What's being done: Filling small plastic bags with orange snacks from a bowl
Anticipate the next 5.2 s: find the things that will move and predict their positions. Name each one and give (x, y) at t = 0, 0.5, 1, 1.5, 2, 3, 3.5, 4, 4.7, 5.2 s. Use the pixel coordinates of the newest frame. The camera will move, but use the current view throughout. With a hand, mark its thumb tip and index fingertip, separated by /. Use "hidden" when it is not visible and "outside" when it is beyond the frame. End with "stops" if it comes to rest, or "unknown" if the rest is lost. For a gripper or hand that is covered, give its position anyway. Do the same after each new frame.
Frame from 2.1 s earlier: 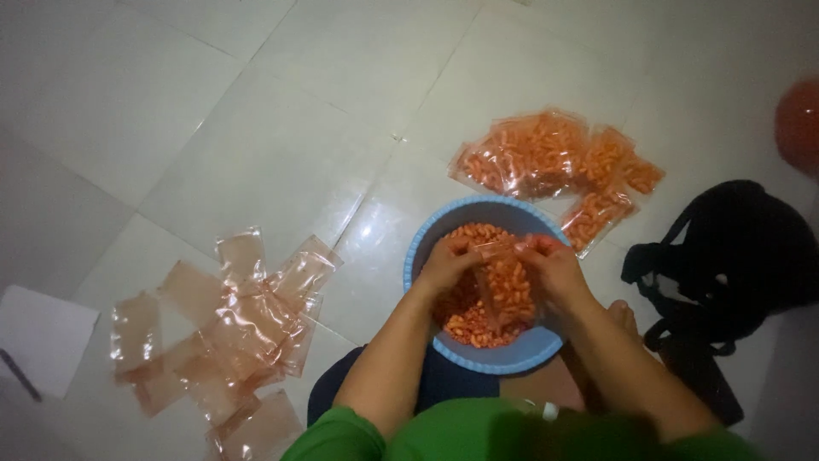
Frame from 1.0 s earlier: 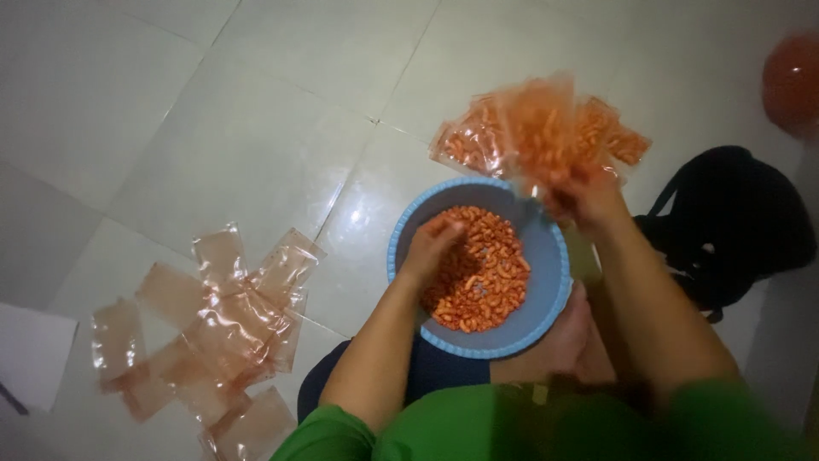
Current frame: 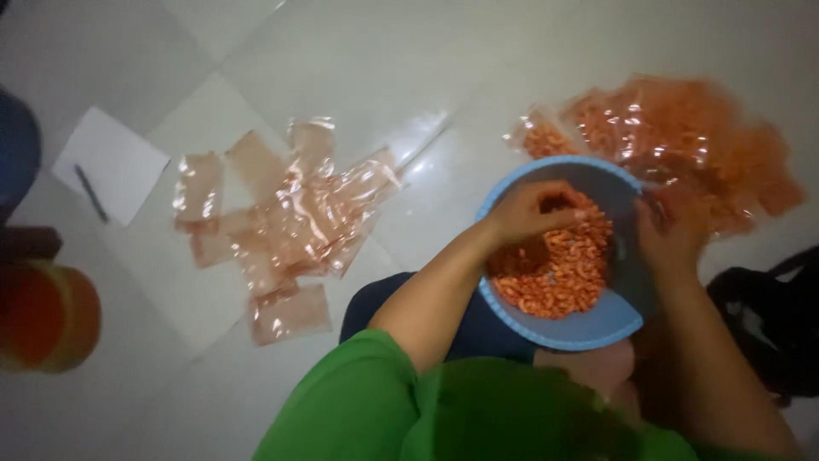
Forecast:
small clear plastic bag: (367, 179) (392, 198) (389, 203) (587, 213) (620, 199) (579, 266) (599, 264) (567, 211) (549, 216) (555, 229)
left hand: (583, 215)/(581, 212) (384, 191)/(387, 155) (398, 211)/(366, 155) (537, 182)/(583, 173) (491, 159)/(563, 188) (605, 271)/(636, 237) (605, 222)/(641, 226) (562, 183)/(586, 173) (525, 163)/(570, 162) (539, 174)/(575, 200)
right hand: (641, 204)/(643, 190) (680, 255)/(676, 239) (728, 249)/(737, 238) (607, 281)/(645, 245) (680, 226)/(679, 217) (608, 256)/(622, 250) (627, 256)/(640, 250) (631, 190)/(632, 182) (594, 214)/(600, 207) (539, 271)/(550, 256)

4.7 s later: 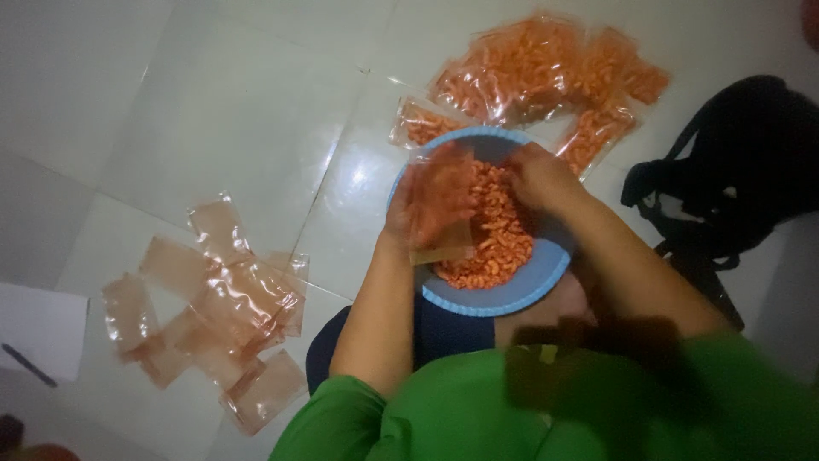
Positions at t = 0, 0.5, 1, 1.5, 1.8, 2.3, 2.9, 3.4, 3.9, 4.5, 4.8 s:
small clear plastic bag: (442, 207) (454, 215) (456, 218) (458, 227) (460, 228) (461, 232) (461, 234) (461, 233) (473, 178) (473, 182) (477, 176)
left hand: (403, 166)/(447, 145) (423, 169)/(468, 177) (431, 169)/(487, 175) (441, 179)/(475, 186) (447, 173)/(484, 190) (442, 184)/(480, 185) (453, 186)/(474, 187) (450, 183)/(485, 183) (468, 180)/(461, 173) (466, 180)/(470, 170) (456, 173)/(461, 158)
right hand: (504, 175)/(507, 166) (479, 248)/(484, 228) (480, 236)/(481, 219) (514, 179)/(518, 158) (506, 163)/(519, 132) (495, 188)/(496, 168) (489, 189)/(482, 175) (493, 209)/(495, 196) (517, 168)/(526, 150) (511, 194)/(507, 169) (531, 148)/(526, 141)

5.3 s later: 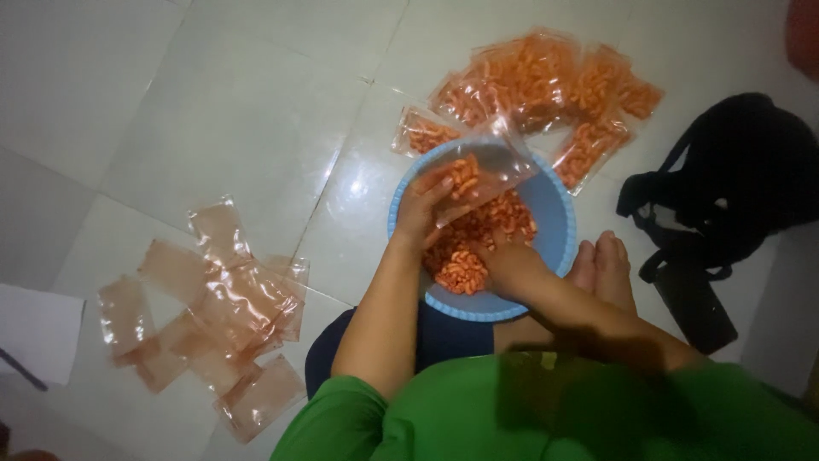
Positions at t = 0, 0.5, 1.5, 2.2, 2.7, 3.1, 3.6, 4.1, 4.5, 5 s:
small clear plastic bag: (475, 174) (473, 177) (476, 191) stops
left hand: (454, 176)/(456, 162) (450, 179)/(450, 168) (451, 189)/(453, 179) (449, 190)/(452, 180) (452, 195)/(453, 184) (446, 191)/(446, 182) stops
right hand: (486, 280)/(473, 246) (493, 249)/(494, 239) (536, 165)/(543, 153) (528, 176)/(532, 158) (524, 188)/(526, 172) (532, 180)/(538, 165) (518, 188)/(529, 174) (540, 176)/(535, 150) (525, 186)/(529, 168) (542, 175)/(542, 153)

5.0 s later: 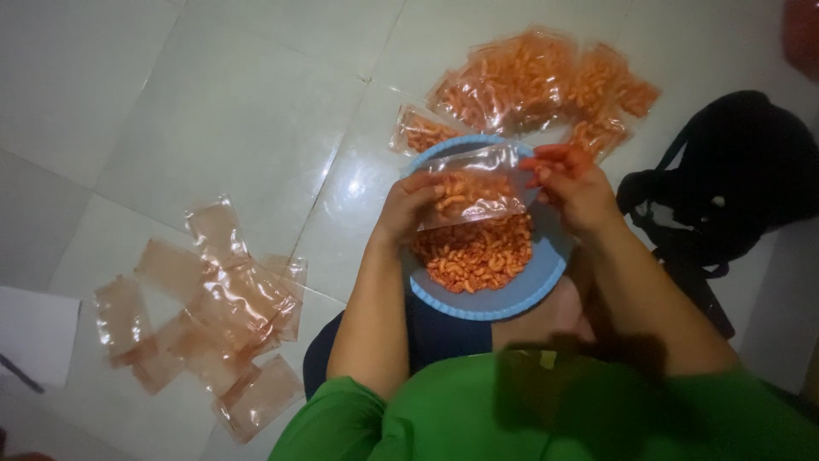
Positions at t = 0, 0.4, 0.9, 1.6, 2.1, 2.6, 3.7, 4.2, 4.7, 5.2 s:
left hand: (443, 188)/(444, 180) (445, 189)/(445, 182) (447, 188)/(449, 181) (444, 186)/(445, 178) (447, 191)/(447, 183) (448, 187)/(448, 178) (472, 185)/(468, 183) (482, 200)/(468, 176) (484, 196)/(468, 183) (481, 194)/(466, 183)
right hand: (539, 174)/(539, 151) (532, 173)/(534, 157) (540, 159)/(541, 158) (519, 172)/(535, 167) (512, 175)/(517, 163) (502, 196)/(497, 175) (491, 217)/(485, 203) (501, 201)/(498, 186) (493, 208)/(495, 190) (490, 210)/(487, 180)

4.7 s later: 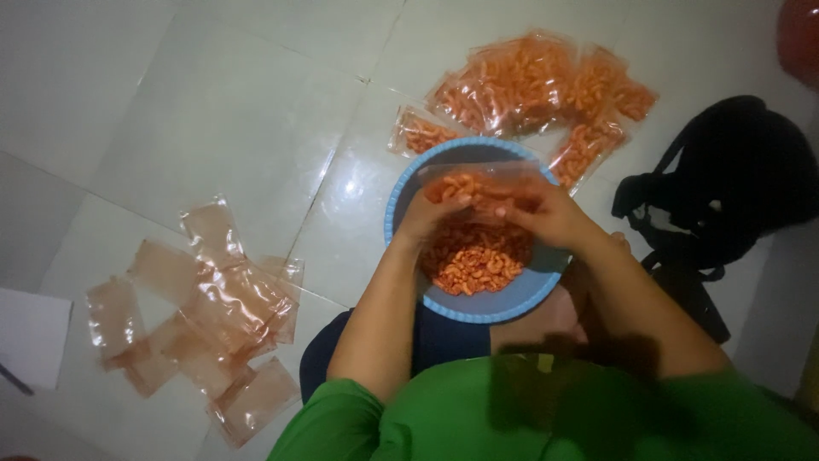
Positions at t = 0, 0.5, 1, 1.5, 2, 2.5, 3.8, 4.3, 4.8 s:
small clear plastic bag: (477, 193) (477, 194) (478, 194) (483, 191) (474, 186) (475, 187) (464, 180) (461, 178) (468, 185)
left hand: (484, 199)/(468, 186) (481, 197)/(465, 186) (472, 189)/(466, 183) (490, 209)/(476, 185) (472, 196)/(459, 181) (477, 194)/(462, 180) (448, 174)/(441, 170) (439, 175)/(441, 168) (447, 182)/(448, 176)
right hand: (493, 212)/(494, 193) (490, 213)/(486, 183) (501, 207)/(506, 173) (506, 211)/(497, 189) (505, 202)/(505, 185) (498, 206)/(505, 193) (477, 258)/(470, 245) (523, 208)/(524, 194) (530, 178)/(531, 163)

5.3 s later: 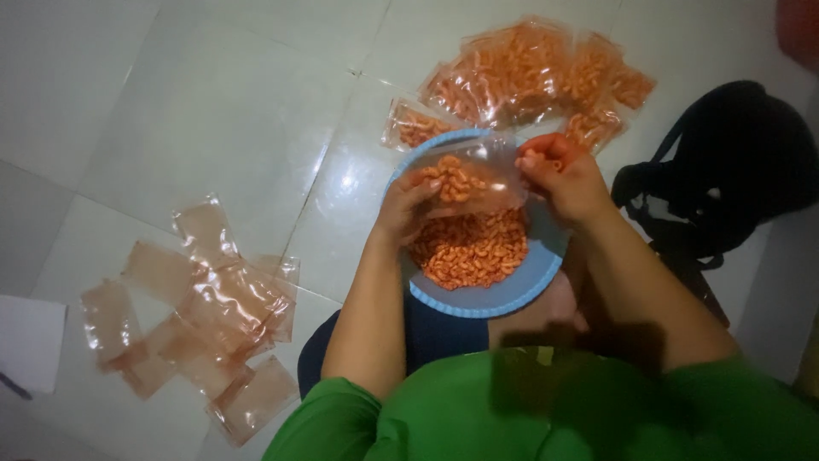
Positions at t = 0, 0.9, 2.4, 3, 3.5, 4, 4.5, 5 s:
small clear plastic bag: (465, 179) (471, 184) (462, 224) (461, 229) (456, 230) (459, 242) stops
left hand: (441, 180)/(437, 176) (455, 187)/(452, 180) (448, 182)/(494, 185) (458, 196)/(477, 183) (449, 185)/(482, 179) (467, 196)/(498, 196) (468, 199)/(492, 192) (462, 198)/(492, 191)
right hand: (523, 157)/(524, 147) (524, 164)/(530, 152) (499, 181)/(498, 152) (497, 177)/(490, 157) (487, 199)/(489, 178) (498, 221)/(490, 215) (499, 191)/(493, 184) (505, 198)/(490, 183)

